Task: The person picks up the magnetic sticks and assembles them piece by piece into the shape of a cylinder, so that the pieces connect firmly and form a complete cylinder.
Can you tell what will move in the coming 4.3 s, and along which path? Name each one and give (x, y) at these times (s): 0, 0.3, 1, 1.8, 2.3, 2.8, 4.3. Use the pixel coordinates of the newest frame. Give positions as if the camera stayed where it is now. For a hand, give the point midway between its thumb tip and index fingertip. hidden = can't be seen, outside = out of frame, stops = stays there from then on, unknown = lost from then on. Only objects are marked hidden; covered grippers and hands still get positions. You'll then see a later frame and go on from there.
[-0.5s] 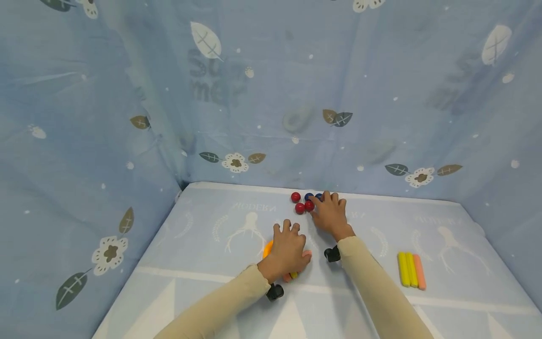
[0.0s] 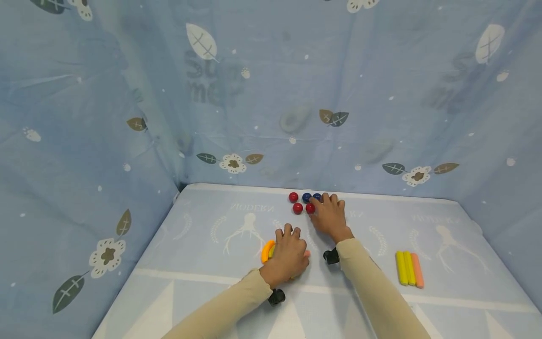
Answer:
red magnetic ball: (310, 208) (313, 213) (316, 219) (323, 232) (324, 249) (323, 256) (318, 259)
left hand: (301, 256) (306, 259) (308, 261) (308, 261) (308, 260) (308, 261) (306, 267)
right hand: (308, 208) (308, 213) (310, 220) (319, 234) (321, 249) (319, 256) (315, 258)

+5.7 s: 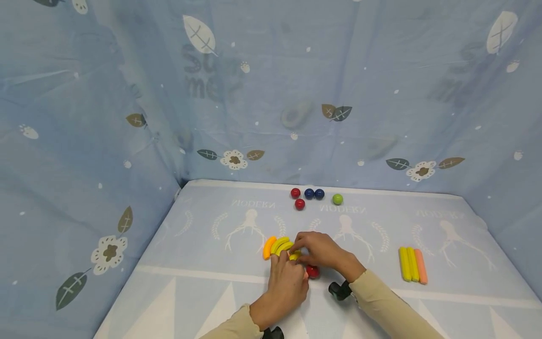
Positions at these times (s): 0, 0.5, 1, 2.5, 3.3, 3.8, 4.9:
yellow curved magnetic stick: (295, 256) (299, 253) (316, 248) (326, 264) (318, 262) (318, 260) (314, 262)
left hand: (301, 282) (301, 282) (300, 282) (300, 288) (299, 286) (306, 267) (305, 268)
right hand: (290, 259) (300, 255) (318, 252) (327, 268) (319, 264) (316, 263) (310, 223)

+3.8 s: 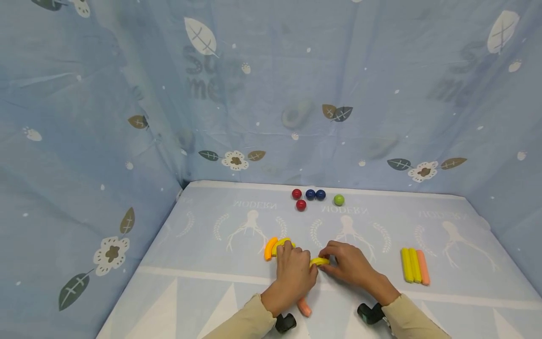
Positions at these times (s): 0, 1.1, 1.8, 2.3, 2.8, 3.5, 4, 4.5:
red magnetic ball: (302, 204) (302, 204) (301, 206) (300, 214) (306, 228) (320, 245) (326, 254) (324, 260)
yellow curved magnetic stick: (319, 261) (315, 263) (314, 267) (314, 267) (313, 267) (310, 266) stops
right hand: (318, 264) (312, 224) (297, 208) (296, 216) (303, 230) (317, 247) (323, 257) (320, 264)

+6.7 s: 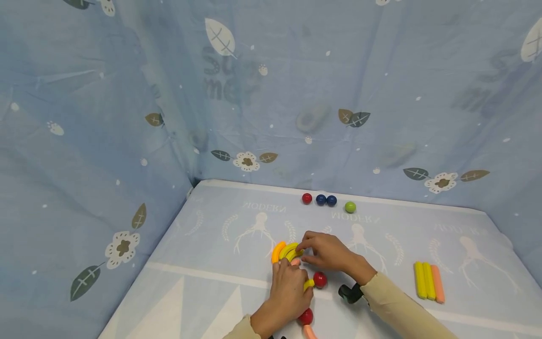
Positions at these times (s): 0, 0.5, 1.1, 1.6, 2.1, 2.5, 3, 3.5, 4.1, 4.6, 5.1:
red magnetic ball: (320, 280) (319, 281) (316, 281) (313, 277) (311, 276) (310, 275) (312, 275) hidden hidden hidden hidden
pink curved magnetic stick: (309, 332) (308, 334) (309, 335) (316, 336) (319, 337) (320, 335) (321, 336) (321, 335) stops
pink curved magnetic stick: (296, 262) (296, 265) (308, 261) (326, 263) (327, 266) (328, 269) (327, 268) (328, 268) (330, 269) (328, 270) (327, 272)
left hand: (307, 289) (306, 292) (305, 291) (302, 289) (300, 289) (299, 288) (313, 271) (317, 271) (318, 272) stops
right hand: (296, 258) (293, 267) (312, 263) (330, 266) (332, 271) (333, 275) (333, 274) (333, 274) (344, 221) (347, 206) (348, 211)

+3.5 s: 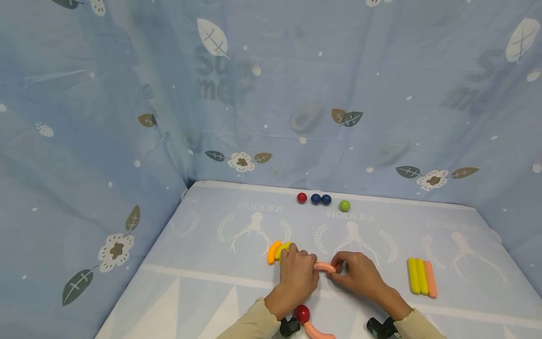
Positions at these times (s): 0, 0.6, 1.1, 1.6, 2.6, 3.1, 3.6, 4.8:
red magnetic ball: (302, 314) (302, 314) (301, 315) (301, 316) (301, 317) (302, 319) (302, 320) (306, 329)
green magnetic ball: (345, 205) (345, 205) (344, 206) (345, 209) (342, 219) (335, 242) (338, 268) (330, 275)
pink curved magnetic stick: (324, 266) (325, 267) (324, 268) (323, 271) (318, 270) (315, 269) stops
right hand: (328, 272) (338, 220) (342, 204) (342, 210) (339, 219) (332, 243) (333, 270) (327, 277)

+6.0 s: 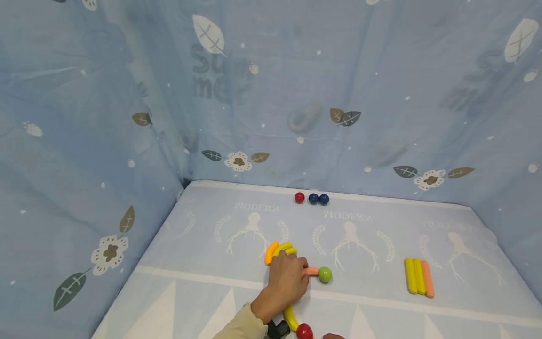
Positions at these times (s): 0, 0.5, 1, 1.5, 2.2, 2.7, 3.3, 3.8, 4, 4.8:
red magnetic ball: (304, 332) (313, 338) (318, 334) (320, 335) (321, 332) (322, 330) (332, 314) (335, 296) (334, 293) (337, 284)
red magnetic ball: hidden hidden hidden hidden hidden hidden (292, 308) (299, 292) (299, 285) (303, 276)
green magnetic ball: (324, 274) (320, 278) (315, 280) (313, 282) (313, 284) (313, 285) (311, 276) (315, 262) (316, 258) (320, 251)
pink curved magnetic stick: (326, 338) (325, 338) (332, 316) (329, 311) (326, 305) (325, 302) (326, 287) (328, 272) (330, 269) (335, 264)
yellow curved magnetic stick: (290, 317) (292, 326) (295, 328) (295, 330) (297, 331) (297, 331) (312, 324) (317, 305) (315, 300) (319, 291)
pink curved magnetic stick: (310, 271) (306, 277) (301, 279) (298, 282) (297, 284) (297, 285) (298, 281) (301, 269) (302, 264) (305, 257)
left hand: (306, 275) (299, 281) (295, 285) (294, 287) (294, 289) (294, 291) (295, 284) (294, 270) (297, 267) (302, 268)

